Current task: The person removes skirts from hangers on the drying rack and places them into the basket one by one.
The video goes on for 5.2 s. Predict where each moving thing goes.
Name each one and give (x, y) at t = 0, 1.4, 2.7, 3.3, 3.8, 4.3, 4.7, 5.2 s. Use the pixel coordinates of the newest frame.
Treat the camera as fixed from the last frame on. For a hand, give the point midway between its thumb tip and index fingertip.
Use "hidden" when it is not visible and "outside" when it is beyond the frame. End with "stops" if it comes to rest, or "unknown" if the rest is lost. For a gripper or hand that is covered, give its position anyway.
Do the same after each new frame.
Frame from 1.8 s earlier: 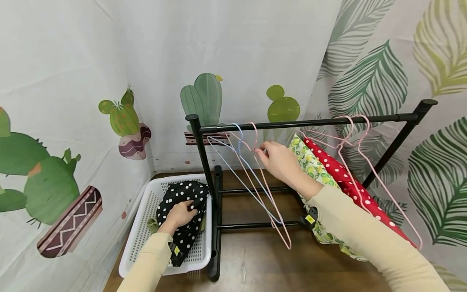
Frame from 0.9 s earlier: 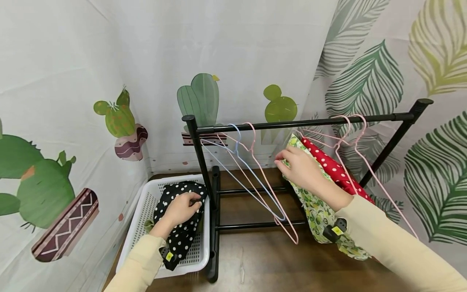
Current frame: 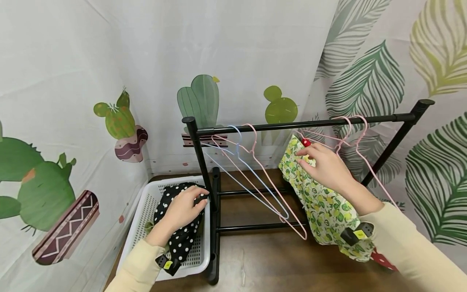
left hand: (210, 197) (216, 197) (229, 200) (234, 206) (237, 207) (240, 209) stops
right hand: (300, 159) (343, 150) (339, 156) stops

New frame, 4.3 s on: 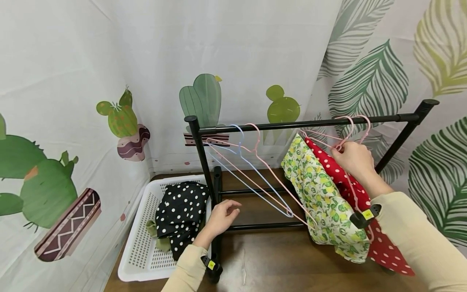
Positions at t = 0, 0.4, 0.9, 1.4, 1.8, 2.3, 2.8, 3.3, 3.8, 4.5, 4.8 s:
lemon-print skirt: (323, 204) (322, 204) (325, 206) (323, 206) (320, 206) (315, 207) (310, 206) (307, 206) (302, 206) (299, 206) (298, 207)
pink wire hanger: (338, 152) (338, 152) (338, 153) (334, 153) (330, 152) (322, 153) (315, 153) (311, 154) (306, 154) (302, 155) (300, 155)
left hand: (241, 208) (242, 209) (242, 210) (243, 209) (244, 208) (245, 208) (245, 208) (249, 210) (250, 206) (250, 199) (251, 198)
right hand: (340, 154) (340, 154) (340, 153) (339, 153) (335, 154) (324, 156) (316, 154) (313, 155) (307, 156) (304, 156) (299, 154)

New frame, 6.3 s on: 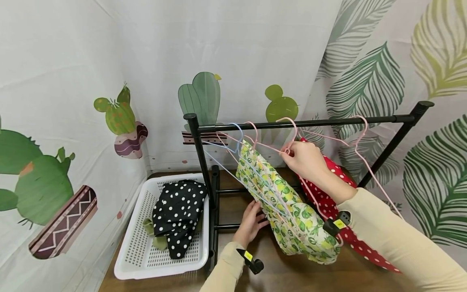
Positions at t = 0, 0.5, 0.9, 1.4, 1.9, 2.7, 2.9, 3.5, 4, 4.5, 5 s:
lemon-print skirt: (285, 208) (284, 209) (283, 209) (280, 209) (278, 208) (273, 207) (271, 207) (270, 207) stops
left hand: (260, 201) (264, 203) (263, 205) (260, 206) (256, 207) (246, 207) (243, 208) (239, 211) (236, 212) (232, 214) (222, 208)
right hand: (284, 154) (284, 154) (285, 154) (285, 154) (288, 154) (289, 154) (290, 156) (296, 157) (294, 156) stops

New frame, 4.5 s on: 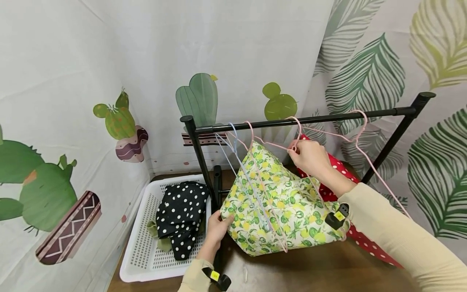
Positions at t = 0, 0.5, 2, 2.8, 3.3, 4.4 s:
pink wire hanger: (293, 153) (289, 154) (285, 155) (284, 155) stops
left hand: (234, 214) (224, 209) (230, 212) (233, 208) (233, 206) (223, 207)
right hand: (293, 153) (290, 154) (287, 156) (286, 156) (284, 155) (282, 155)

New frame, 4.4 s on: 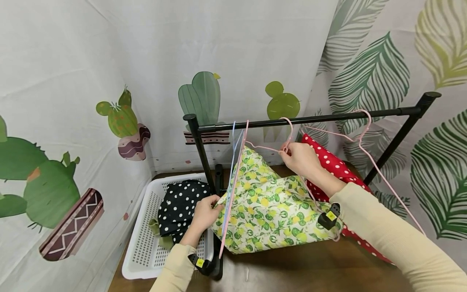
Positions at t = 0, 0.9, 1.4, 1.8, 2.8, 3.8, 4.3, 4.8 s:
lemon-print skirt: (268, 207) (263, 202) (253, 193) (238, 199) (198, 202) (163, 199) (156, 193) (157, 190)
pink wire hanger: (284, 154) (283, 155) (283, 155) (283, 155) (272, 153) (267, 152) stops
left hand: (225, 205) (211, 202) (204, 197) (197, 193) (164, 177) (117, 166) (106, 163) (116, 165)
right hand: (285, 154) (284, 156) (285, 156) (285, 155) (272, 151) (268, 149) stops

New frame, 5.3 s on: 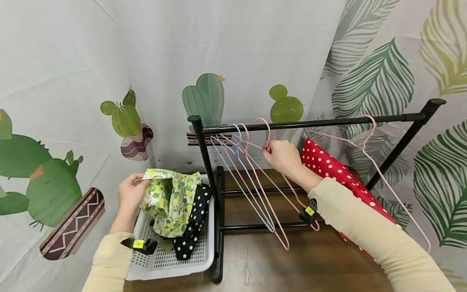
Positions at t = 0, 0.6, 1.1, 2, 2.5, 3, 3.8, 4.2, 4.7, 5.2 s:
lemon-print skirt: (171, 200) (181, 202) (182, 201) (184, 202) (184, 205) (180, 205) stops
left hand: (149, 178) (174, 189) (182, 201) (182, 207) (184, 206) (185, 200) (196, 197) (200, 195) (208, 195) (215, 195)
right hand: (266, 151) (265, 152) (263, 153) (262, 155) (260, 155) (261, 157) (269, 157) (276, 159) (283, 162) (290, 166)

